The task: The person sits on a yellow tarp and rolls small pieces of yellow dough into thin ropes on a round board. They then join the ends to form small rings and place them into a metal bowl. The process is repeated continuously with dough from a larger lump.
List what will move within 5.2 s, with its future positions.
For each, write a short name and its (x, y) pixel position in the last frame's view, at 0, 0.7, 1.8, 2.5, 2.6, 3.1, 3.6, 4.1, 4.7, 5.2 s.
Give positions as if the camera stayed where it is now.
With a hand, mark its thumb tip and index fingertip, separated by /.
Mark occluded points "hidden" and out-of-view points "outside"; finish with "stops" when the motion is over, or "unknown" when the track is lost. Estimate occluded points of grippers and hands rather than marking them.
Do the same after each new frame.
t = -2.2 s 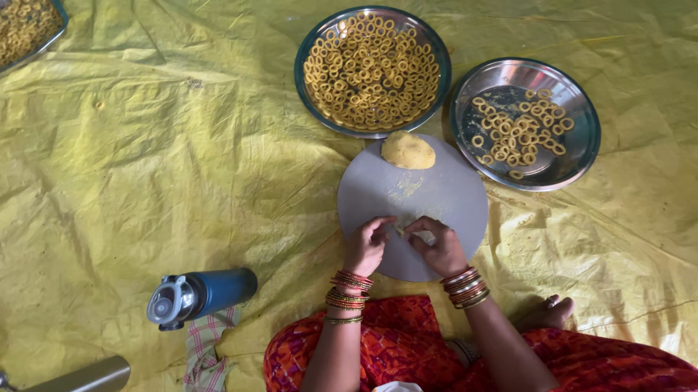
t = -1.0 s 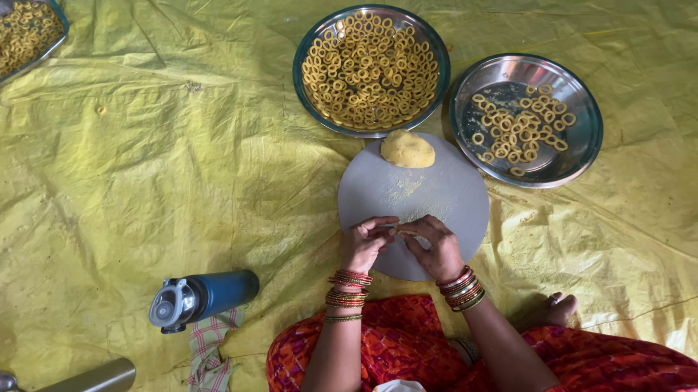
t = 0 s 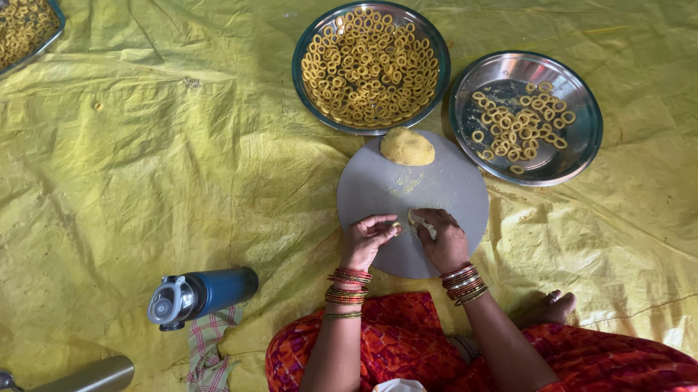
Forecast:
large yellow dough lump: (407, 148) (407, 148) (407, 148) (404, 163) (386, 191) (372, 231) (386, 230) (350, 221) (355, 222) (376, 222)
small curled dough strip: (412, 220) (402, 233) hidden (365, 206) (365, 206) (365, 206) (365, 206) (365, 206) (370, 241) hidden
left hand: (393, 230)/(394, 217) (395, 228)/(400, 219) (395, 223)/(393, 213) (392, 213)/(383, 201) (387, 208)/(362, 194) (372, 213)/(379, 201) (386, 213)/(387, 197) (343, 206)/(336, 201) (348, 205)/(339, 200) (379, 201)/(366, 190)
right hand: (421, 229)/(415, 211) (414, 231)/(407, 228) (418, 222)/(419, 205) (406, 181)/(426, 142) (393, 208)/(410, 168) (375, 220)/(385, 218) (471, 168)/(443, 185) (453, 123)/(447, 132) (390, 247)/(420, 208) (398, 244)/(410, 209)

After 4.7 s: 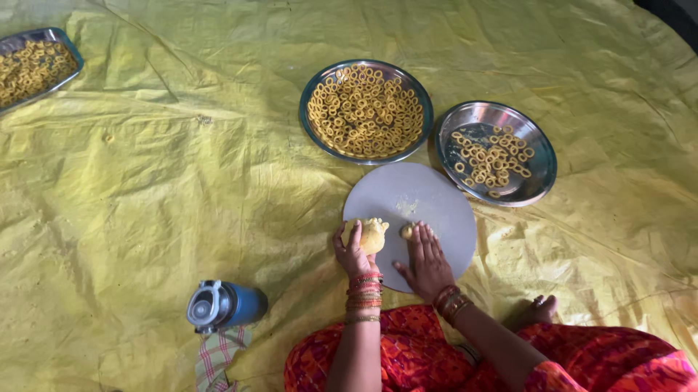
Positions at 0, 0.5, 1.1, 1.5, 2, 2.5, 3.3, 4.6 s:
large yellow dough lump: (368, 235) (388, 233) (412, 172) stops
long yellow dough rope: hidden (418, 237) (423, 235) (422, 229) (420, 222) (401, 262) (421, 250) (454, 239)
left hand: (357, 223)/(344, 222) (386, 218)/(370, 210) (396, 222)/(374, 207) (383, 245)/(373, 227) (392, 252)/(374, 245) (391, 238)/(378, 254) (388, 227)/(377, 225) (388, 221)/(374, 225)
right hand: (394, 261)/(418, 224) (406, 253)/(417, 220) (427, 186)/(420, 160) (394, 235)/(417, 205) (425, 190)/(455, 171) (399, 288)/(412, 248) (421, 257)/(420, 240) (402, 208)/(439, 182)

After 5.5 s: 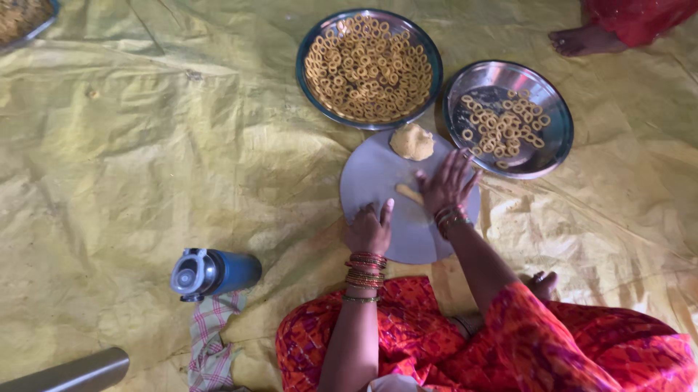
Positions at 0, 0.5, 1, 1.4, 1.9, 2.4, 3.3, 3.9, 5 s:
long yellow dough rope: (414, 196) (409, 241) (426, 229) (421, 217) (450, 222) (446, 232) (437, 250) (423, 200) (413, 241)
short thick dough roll: hidden hidden hidden (387, 213) (391, 159) stops
left hand: (389, 201)/(372, 208) (414, 213)/(396, 201) (422, 239)/(419, 227) (388, 202)/(377, 194) (373, 192)/(370, 185) (362, 188)/(369, 183) (365, 189)/(368, 184) (375, 224)/(356, 202) (381, 201)/(356, 190)
right hand: (420, 172)/(455, 150) (409, 256)/(416, 230) (438, 226)/(437, 216) (429, 213)/(426, 189) (385, 176)/(392, 149) (410, 221)/(434, 189) (382, 262)/(404, 225) (420, 167)/(454, 143) (395, 261)/(419, 223)

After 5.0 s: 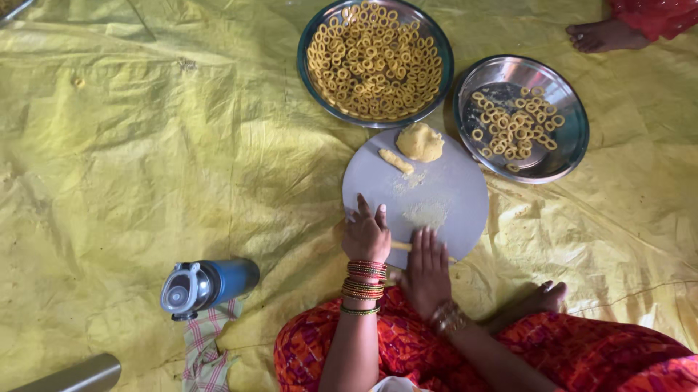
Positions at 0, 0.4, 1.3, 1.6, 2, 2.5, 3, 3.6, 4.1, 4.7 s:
long yellow dough rope: (414, 248) (421, 203) (422, 245) (414, 233) (414, 228) (418, 205) (412, 241) (427, 229) (408, 229) (408, 228)
short thin dough roll: hidden hidden hidden hidden hidden hidden hidden (402, 237) (391, 193) (372, 151)
left hand: (381, 206)/(355, 192) (381, 201)/(352, 190) (377, 198)/(351, 187) (380, 198)/(354, 187) (383, 200)/(359, 190) (380, 204)/(358, 195) (404, 229)/(407, 218) (400, 232)/(408, 222) (393, 204)/(376, 181) (374, 200)/(368, 186)
right hand: (395, 268)/(421, 229) (414, 181)/(451, 154) (383, 274)/(392, 235) (405, 244)/(429, 208) (403, 229)/(432, 197) (421, 180)/(458, 157) (410, 266)/(408, 247) (443, 224)/(441, 217) (404, 213)/(403, 193) (388, 270)/(408, 231)

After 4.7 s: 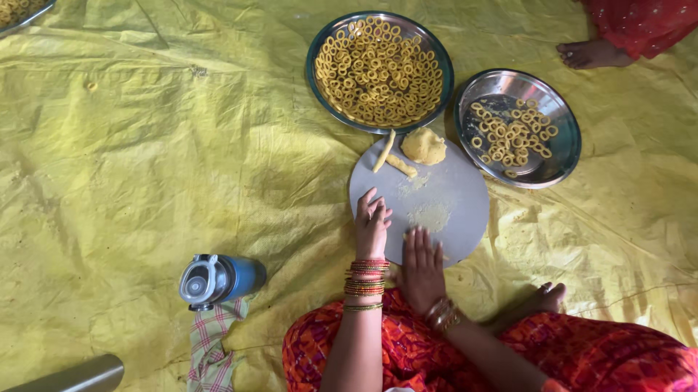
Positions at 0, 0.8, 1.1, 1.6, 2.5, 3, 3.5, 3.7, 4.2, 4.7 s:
long yellow dough rope: (413, 230) (413, 231) (416, 222) (422, 209) (438, 213) (440, 209) (421, 239) (431, 231) (440, 212) (437, 214)
right hand: (393, 272)/(412, 234) (397, 253)/(415, 212) (416, 199)/(453, 175) (415, 201)/(447, 177) (397, 216)/(421, 188) (398, 205)/(433, 180) (438, 250)/(435, 242) (453, 243)/(448, 228) (391, 213)/(416, 181) (384, 215)/(408, 183)

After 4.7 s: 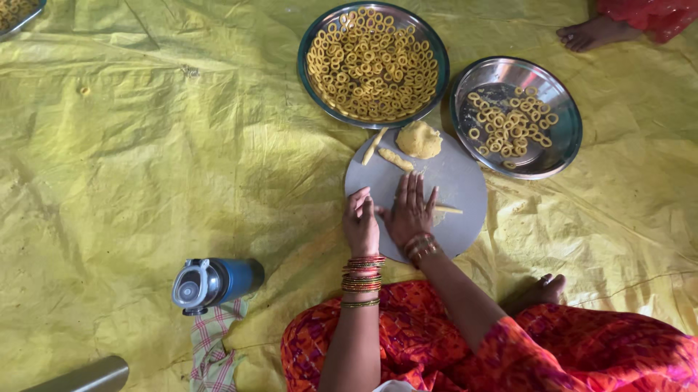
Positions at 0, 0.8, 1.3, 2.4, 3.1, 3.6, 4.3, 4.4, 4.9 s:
long yellow dough rope: (434, 208) (421, 234) (422, 231) (419, 225) (420, 202) (425, 220) (424, 213) (426, 199) (426, 207)
right hand: (381, 211)/(404, 178) (382, 264)/(394, 226) (386, 251)/(396, 215) (405, 231)/(432, 200) (412, 197)/(441, 169) (411, 241)/(442, 208) (416, 230)/(444, 197) (422, 203)/(452, 171) (428, 233)/(453, 196)

